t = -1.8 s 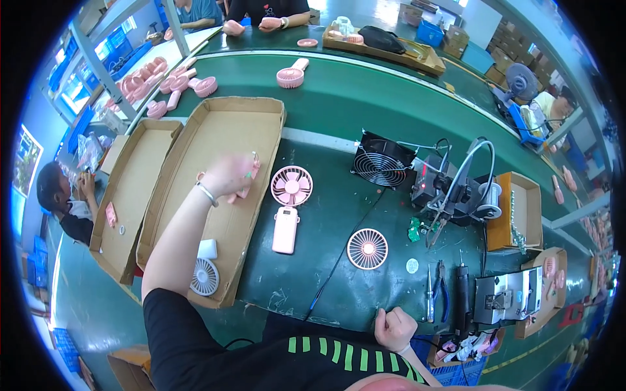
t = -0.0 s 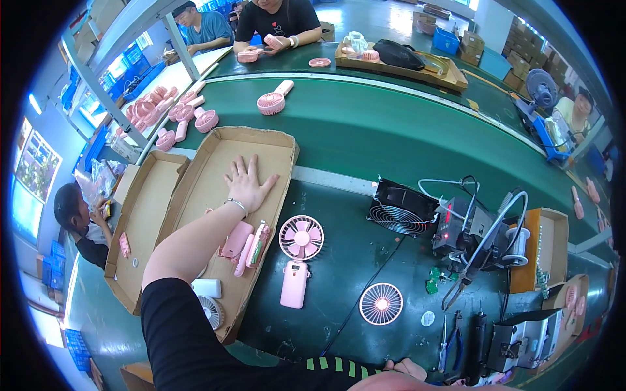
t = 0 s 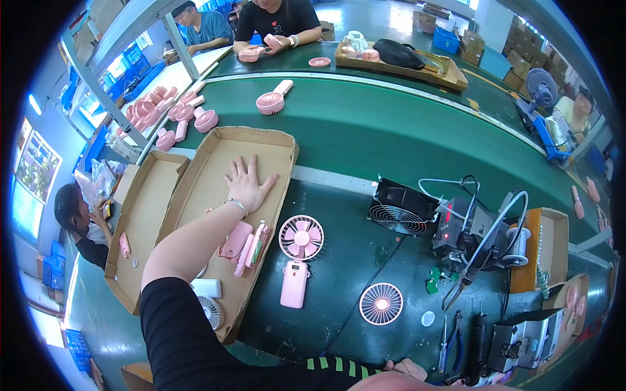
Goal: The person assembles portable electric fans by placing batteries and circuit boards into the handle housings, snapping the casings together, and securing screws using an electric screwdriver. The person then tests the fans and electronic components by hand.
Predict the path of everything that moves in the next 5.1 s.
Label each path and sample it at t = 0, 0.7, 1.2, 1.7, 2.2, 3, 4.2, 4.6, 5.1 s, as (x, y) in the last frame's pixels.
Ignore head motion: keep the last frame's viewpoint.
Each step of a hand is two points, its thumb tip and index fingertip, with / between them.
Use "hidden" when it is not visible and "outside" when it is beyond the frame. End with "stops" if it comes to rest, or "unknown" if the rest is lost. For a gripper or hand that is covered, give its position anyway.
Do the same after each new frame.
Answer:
right hand: (393, 361)/(401, 373) (395, 361)/(399, 371) (388, 361)/(398, 371) (407, 354)/(409, 364) (396, 366)/(405, 373) (394, 364)/(399, 369) (386, 359)/(396, 373) stops

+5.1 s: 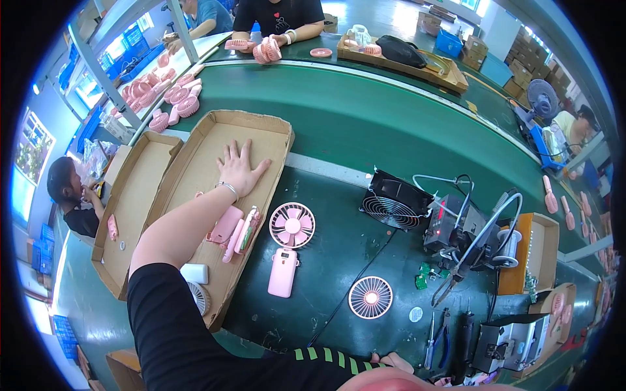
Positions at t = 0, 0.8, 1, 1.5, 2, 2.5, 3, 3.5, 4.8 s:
right hand: (373, 356)/(382, 370) (373, 355)/(385, 371) (374, 356)/(385, 371) (380, 358)/(382, 363) (379, 361)/(381, 367) (370, 357)/(378, 371) (381, 358)/(370, 367) (373, 349)/(379, 357) (386, 348)/(383, 349)

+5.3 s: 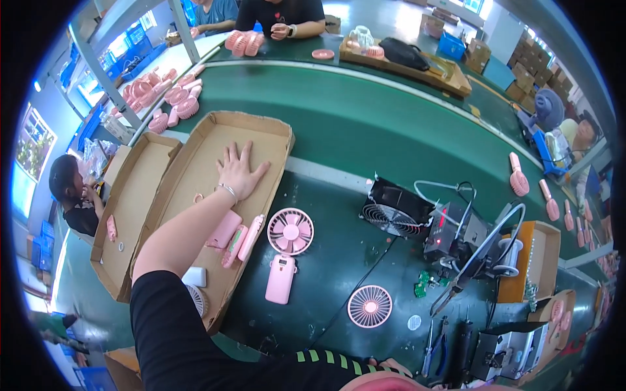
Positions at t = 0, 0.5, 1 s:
left hand: (266, 165)/(246, 141) (267, 163)/(249, 143) (155, 216)/(143, 220)

